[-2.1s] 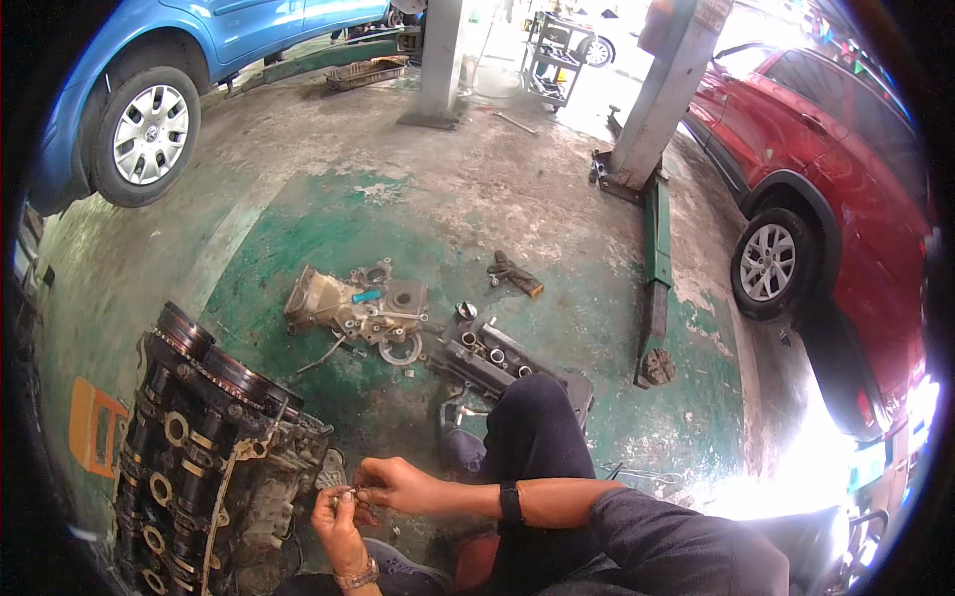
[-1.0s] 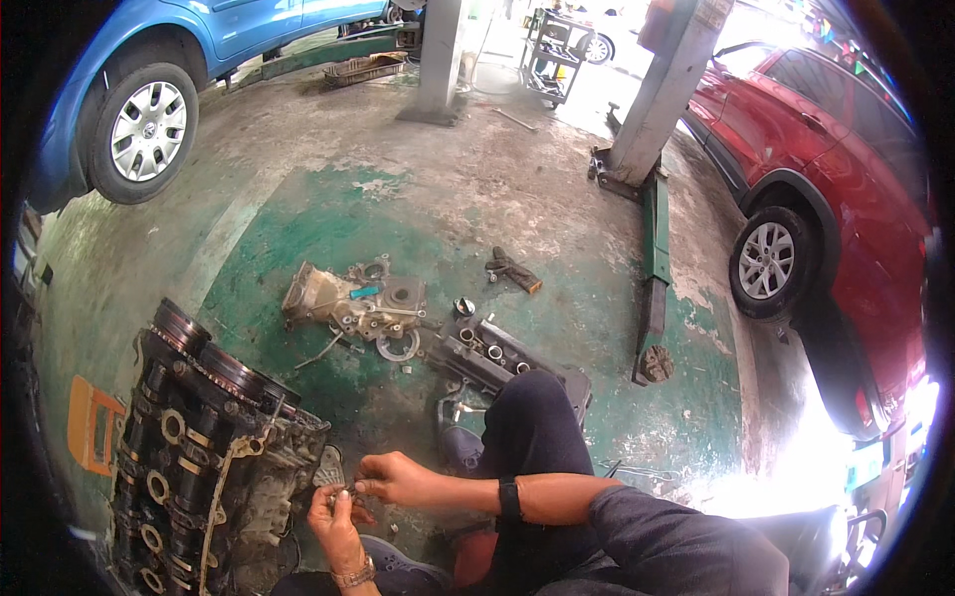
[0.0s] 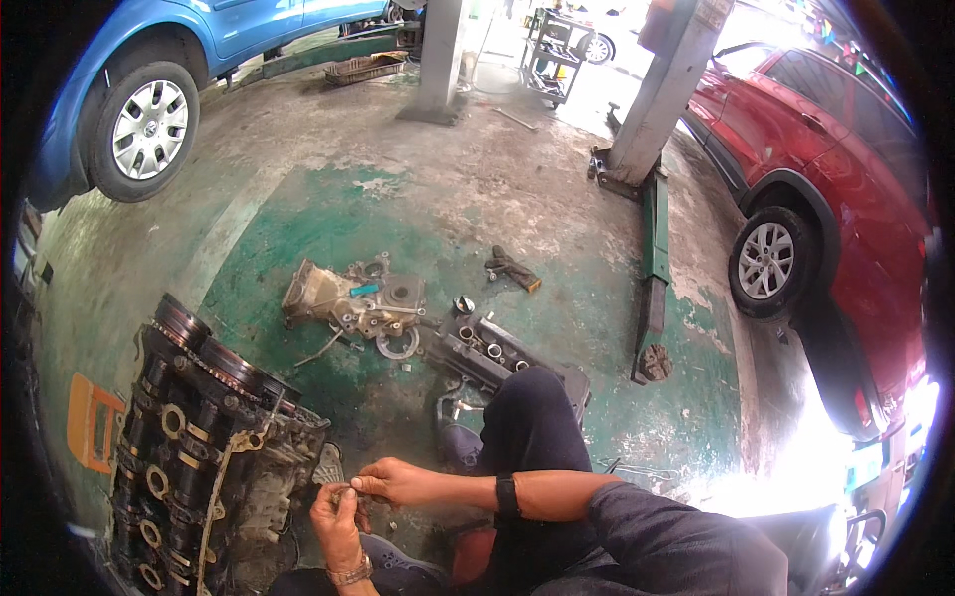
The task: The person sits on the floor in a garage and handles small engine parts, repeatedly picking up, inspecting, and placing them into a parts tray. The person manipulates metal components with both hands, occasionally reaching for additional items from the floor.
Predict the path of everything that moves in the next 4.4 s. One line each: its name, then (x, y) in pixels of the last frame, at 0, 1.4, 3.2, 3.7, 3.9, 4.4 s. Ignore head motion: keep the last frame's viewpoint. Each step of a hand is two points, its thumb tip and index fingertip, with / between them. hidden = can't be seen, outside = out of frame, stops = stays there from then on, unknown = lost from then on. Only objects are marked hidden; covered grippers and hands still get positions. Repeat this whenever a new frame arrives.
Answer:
thin metal pin: hidden (346, 500) (352, 476) stops
left hand: (349, 491)/(352, 490) (321, 483)/(329, 484) (335, 481)/(349, 481) (348, 482)/(361, 491) (346, 481)/(361, 494) (334, 482)/(351, 489)
right hand: (353, 482)/(367, 495) (363, 504)/(366, 489) (355, 479)/(366, 475) stops

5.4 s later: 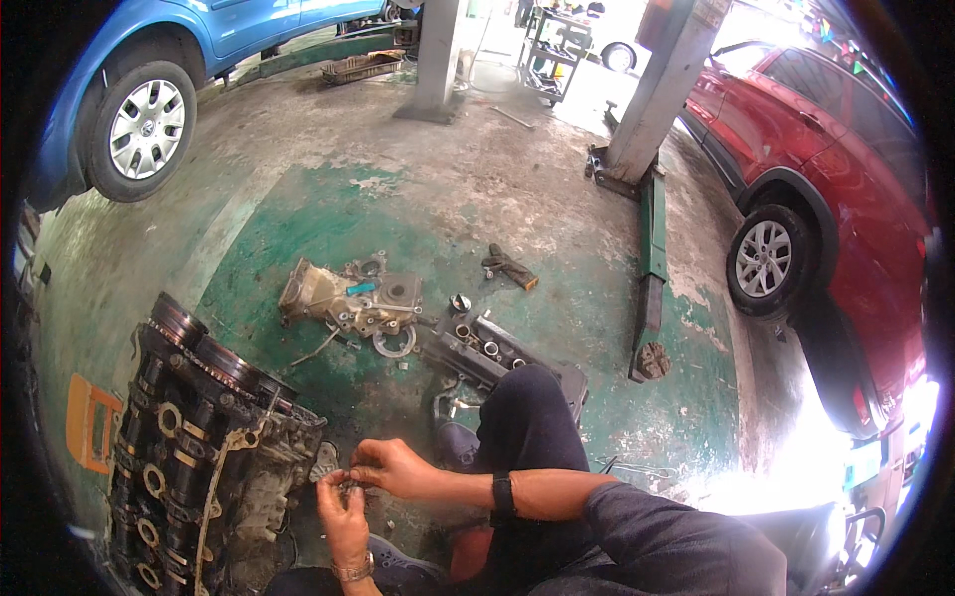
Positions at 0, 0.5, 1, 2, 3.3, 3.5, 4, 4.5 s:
small metal engine part: (343, 484) (345, 489) (348, 487) (341, 484) (332, 495) (329, 493) (335, 504) (343, 516)
thin metal pin: hidden hidden hidden hidden (347, 483) (349, 481) (355, 475) (375, 473)
left hand: (358, 488)/(347, 474) (363, 489)/(352, 481) (362, 488)/(356, 482) (341, 488)/(340, 471) (342, 485)/(339, 490) (335, 485)/(335, 482) (346, 484)/(355, 490) (358, 506)/(363, 515)
right hand: (356, 474)/(358, 464) (356, 476)/(351, 464) (357, 480)/(351, 471) (363, 481)/(364, 473) (353, 488)/(358, 496) (353, 476)/(362, 490) (356, 455)/(360, 471) (368, 446)/(380, 455)

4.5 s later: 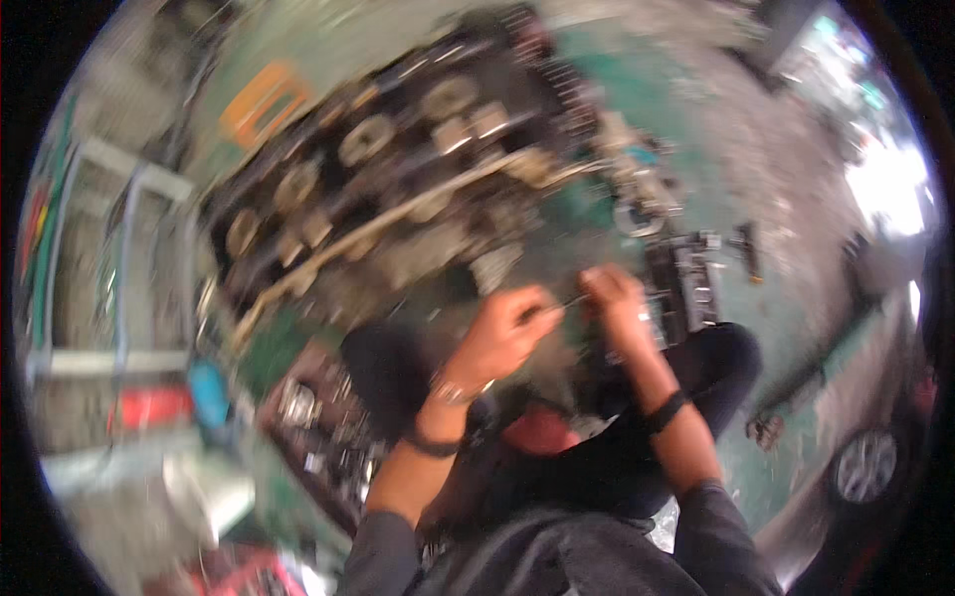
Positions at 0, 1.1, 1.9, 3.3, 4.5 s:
small metal engine part: (530, 313) hidden hidden hidden (557, 307)
left hand: (557, 315)/(549, 327) (413, 455)/(419, 457) (416, 460)/(414, 464) (517, 354)/(514, 342) (560, 274)/(573, 294)
right hand: (592, 275)/(589, 291) (612, 271)/(611, 268) (620, 300)/(618, 295) (580, 318)/(578, 302) (585, 311)/(581, 297)

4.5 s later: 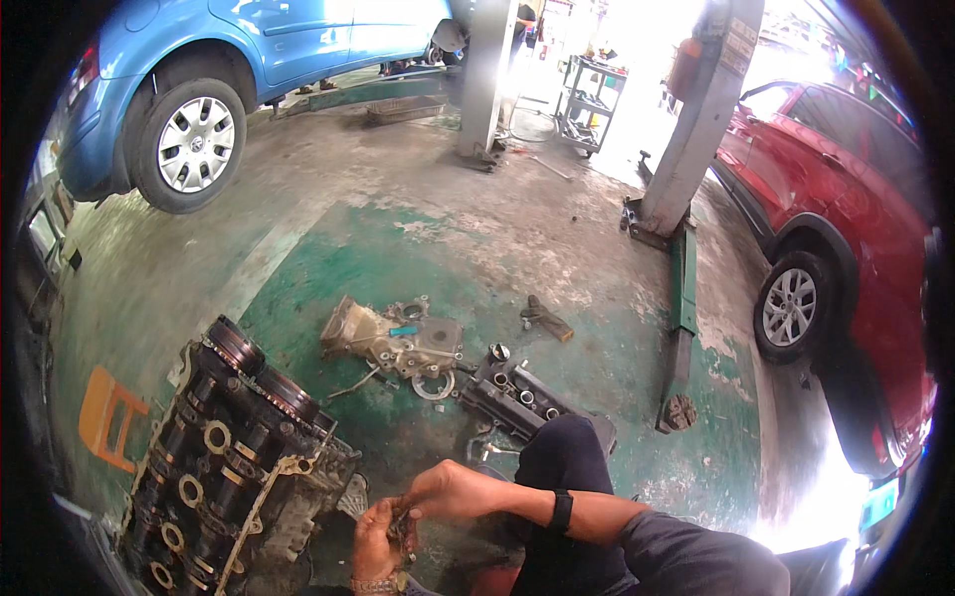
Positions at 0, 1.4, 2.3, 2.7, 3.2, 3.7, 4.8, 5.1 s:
left hand: (381, 501)/(403, 505) (393, 506)/(397, 506) (425, 528)/(426, 522) (422, 526)/(417, 515) (425, 519)/(419, 512) (421, 521)/(418, 510) (424, 516)/(417, 500) (425, 514)/(414, 495)
right hand: (417, 515)/(408, 506) (429, 511)/(427, 502) (430, 519)/(427, 512) (427, 517)/(424, 512) (413, 515)/(431, 510) (416, 518)/(422, 509) (417, 516)/(414, 505) (412, 509)/(421, 499)

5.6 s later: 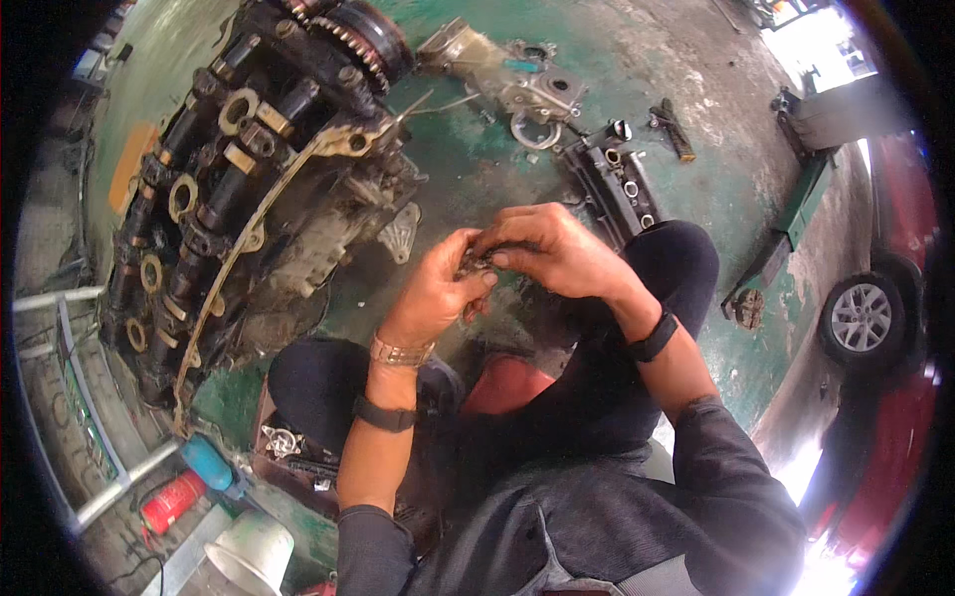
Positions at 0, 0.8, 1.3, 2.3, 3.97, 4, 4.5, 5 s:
small metal engine part: (476, 261) (470, 259) (482, 257) (459, 238) (421, 231) stops
thin metal pin: (504, 247) (496, 228) (483, 230) (476, 235) (455, 226) (455, 228) (454, 234) (453, 240)
left hand: (496, 276)/(498, 248) (452, 226)/(479, 227) (458, 239)/(489, 242) (461, 240)/(464, 224) (422, 226)/(422, 206) (423, 228)/(424, 208) (433, 247)/(432, 234) (435, 236)/(435, 234)
right hand: (498, 261)/(485, 250) (503, 204)/(502, 220) (494, 229)/(488, 225) (489, 227)/(499, 215) (472, 249)/(478, 231) (472, 248)/(478, 230) (466, 259)/(467, 241) (462, 248)/(466, 244)

